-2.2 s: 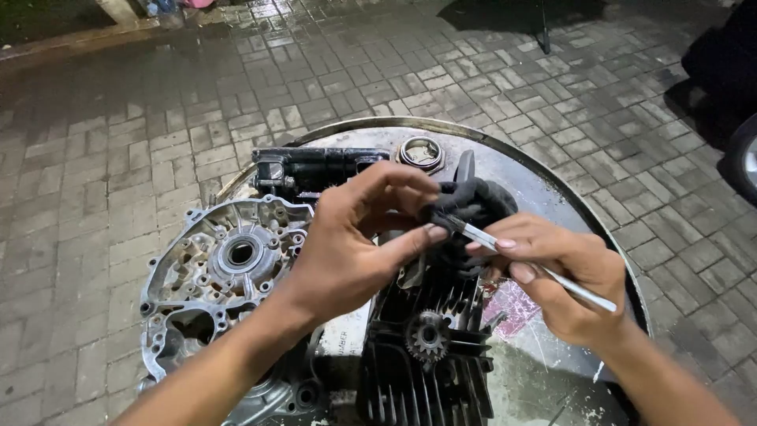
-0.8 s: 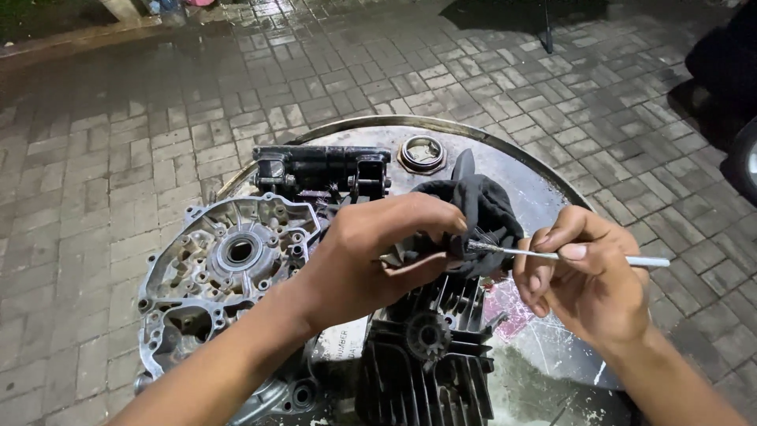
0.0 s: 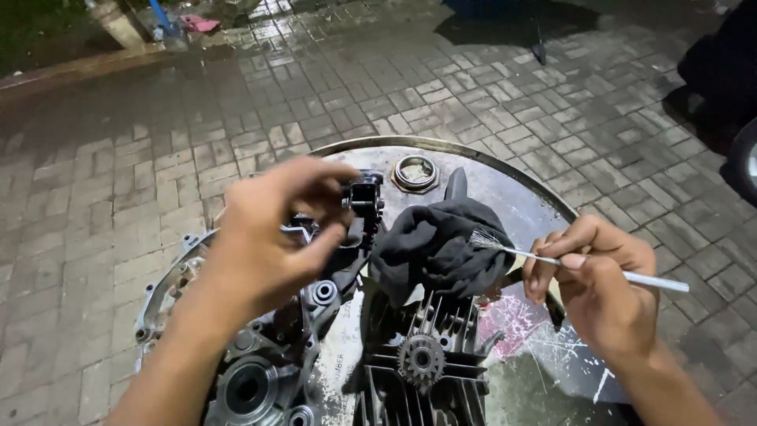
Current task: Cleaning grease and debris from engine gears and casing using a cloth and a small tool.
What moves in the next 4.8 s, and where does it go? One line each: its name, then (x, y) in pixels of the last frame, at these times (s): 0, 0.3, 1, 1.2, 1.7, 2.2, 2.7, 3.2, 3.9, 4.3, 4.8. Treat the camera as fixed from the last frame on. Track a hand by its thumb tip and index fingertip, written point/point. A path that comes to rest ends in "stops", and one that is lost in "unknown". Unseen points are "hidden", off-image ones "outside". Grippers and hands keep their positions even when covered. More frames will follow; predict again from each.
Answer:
small white-handled brush: (580, 266) (559, 277) (530, 272) (548, 271) (532, 273) (532, 273) (520, 277) (521, 283) (535, 294) stops
dark grey cloth: (444, 248) (444, 248) (457, 251) (454, 259) (447, 253) (443, 250) (450, 247) (454, 249) (457, 252) (456, 261) (452, 261)
left hand: (344, 228)/(360, 182) (367, 263)/(395, 218) (419, 275)/(422, 247) (412, 297)/(408, 251) (398, 323)/(383, 274) (395, 333)/(385, 288) (410, 256)/(404, 238) (421, 283)/(427, 256) (427, 305)/(430, 299) (421, 302)/(421, 313) (423, 325)/(443, 278)
right hand: (567, 262)/(547, 264) (548, 278)/(529, 270) (522, 278)/(511, 259) (538, 274)/(530, 254) (524, 276)/(512, 259) (521, 273)/(509, 259) (506, 285)/(502, 269) (505, 283)/(507, 289) (523, 283)/(549, 304) (520, 282)/(546, 295) (511, 280)/(529, 299)

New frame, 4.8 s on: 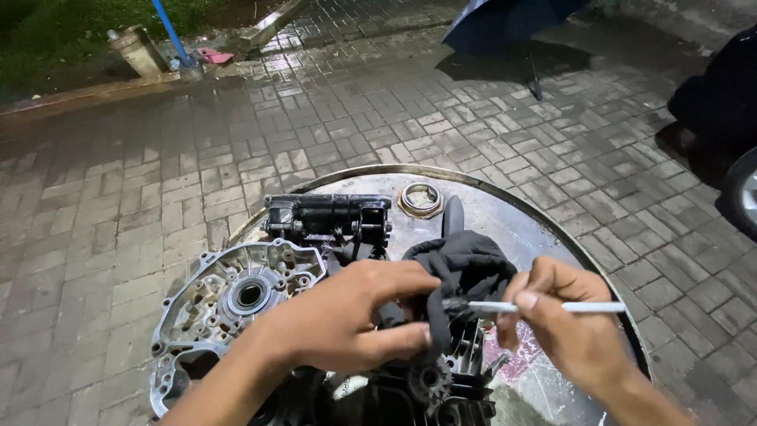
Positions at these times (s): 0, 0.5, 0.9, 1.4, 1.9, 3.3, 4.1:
small white-handled brush: (532, 308) (567, 293) (522, 329) (527, 371) (521, 371) (541, 386) (526, 393)
dark grey cloth: (459, 277) (427, 272) (434, 274) stops
left hand: (432, 336)/(449, 294) (372, 279)/(374, 281) (403, 395)/(405, 268) (426, 414)/(423, 356) (419, 412)/(426, 352) (418, 415)/(428, 359) (429, 410)/(403, 364)
right hand: (512, 297)/(530, 315) (552, 279)/(573, 297) (509, 332)/(497, 325) (477, 369)/(510, 369) (473, 372)/(504, 370) (484, 371)/(520, 380) (473, 376)/(511, 385)

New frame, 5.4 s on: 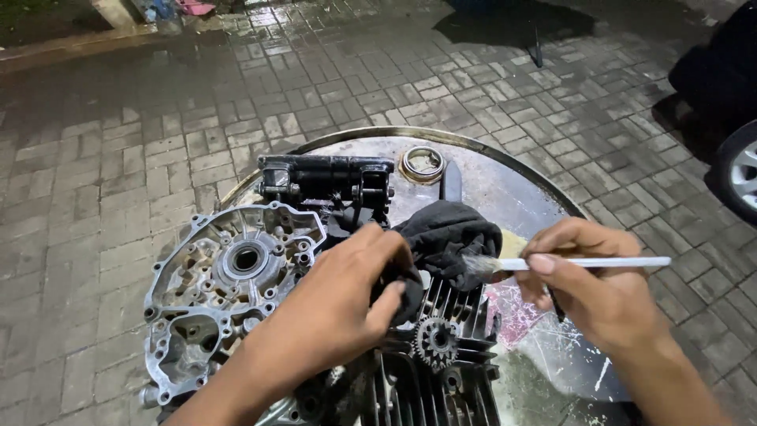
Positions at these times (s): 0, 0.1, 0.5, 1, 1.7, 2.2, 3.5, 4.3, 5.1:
small white-handled brush: (565, 263) (538, 257) (531, 272) (532, 300) (508, 319) (536, 305) (585, 314) (544, 323) (542, 356)
dark grey cloth: (442, 246) (438, 250) (430, 251) (427, 260) (436, 254) (437, 257) (449, 273) (460, 267) (455, 266)
left hand: (407, 290)/(406, 275) (414, 266)/(396, 216) (401, 229)/(416, 235) (403, 238)/(425, 241) (401, 235)/(424, 229) (398, 240)/(423, 235) (428, 287)/(442, 289) (438, 377)/(447, 317) (445, 378)/(439, 315)
right hand: (531, 266)/(527, 261) (497, 260)/(499, 258) (500, 285)/(506, 265) (477, 287)/(503, 293) (471, 306)/(473, 299) (494, 290)/(503, 294) (531, 317)/(544, 312) (486, 324)/(528, 334) (476, 337)/(517, 350)

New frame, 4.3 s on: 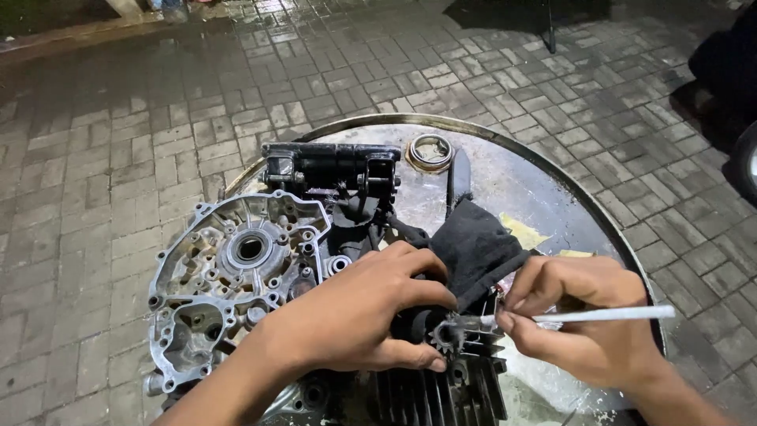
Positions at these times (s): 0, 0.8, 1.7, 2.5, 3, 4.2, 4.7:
small white-handled brush: hidden hidden hidden hidden (421, 301) hidden (549, 296)
left hand: (444, 370)/(454, 309) (451, 371)/(446, 307) (447, 371)/(447, 311) (442, 370)/(448, 310) (442, 370)/(455, 309) (440, 376)/(456, 309) (429, 380)/(446, 306)
right hand: (495, 316)/(539, 328) (484, 330)/(527, 344) (482, 317)/(541, 330) (475, 328)/(518, 334) (485, 324)/(527, 331) (487, 328)/(532, 335) (530, 326)/(560, 330)

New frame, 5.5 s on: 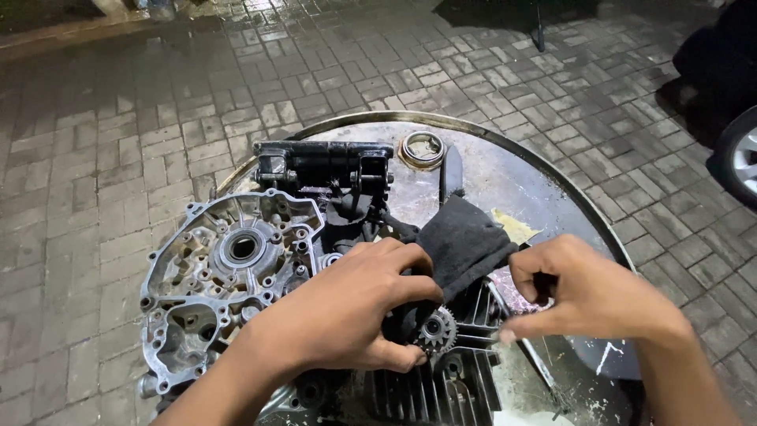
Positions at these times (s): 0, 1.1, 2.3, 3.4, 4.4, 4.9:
dark grey cloth: (459, 251) (439, 265) (445, 254) (449, 273) (493, 297) (493, 297)
small metal gear: (435, 330) (429, 327) (431, 331) (440, 343) (436, 341) (443, 347)
left hand: (418, 360)/(438, 303) (429, 358)/(440, 309) (440, 371)/(411, 322) (431, 389)/(433, 324) (433, 384)/(412, 325) (459, 394)/(460, 311)
right hand: (497, 340)/(540, 309) (435, 337)/(440, 330) (469, 313)/(466, 295) (488, 317)/(490, 327) (541, 234)/(537, 232) (532, 267)/(533, 254)

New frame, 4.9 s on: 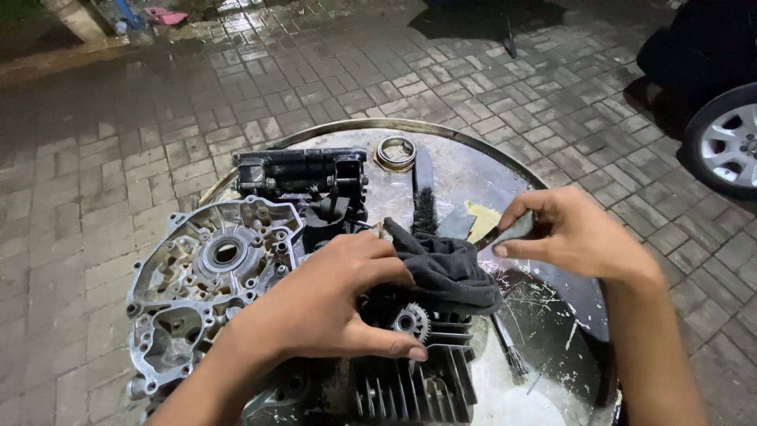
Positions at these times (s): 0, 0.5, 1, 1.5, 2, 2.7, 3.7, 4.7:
yellow-backed sandpaper scrap: (516, 230) (500, 245) (512, 228) (520, 215) stops
left hand: (422, 363)/(425, 293) (418, 390)/(423, 306) (401, 367)/(413, 301) (399, 361)/(422, 307) (411, 362)/(423, 304) (417, 362)/(419, 304) (422, 354)/(396, 323) (423, 357)/(394, 323)
right hand: (496, 253)/(497, 241) (509, 246)/(508, 256) (482, 296)/(484, 302) (505, 260)/(510, 267) (438, 325)/(439, 331) (429, 317)/(430, 310) (432, 325)/(426, 323) (436, 310)/(421, 309)

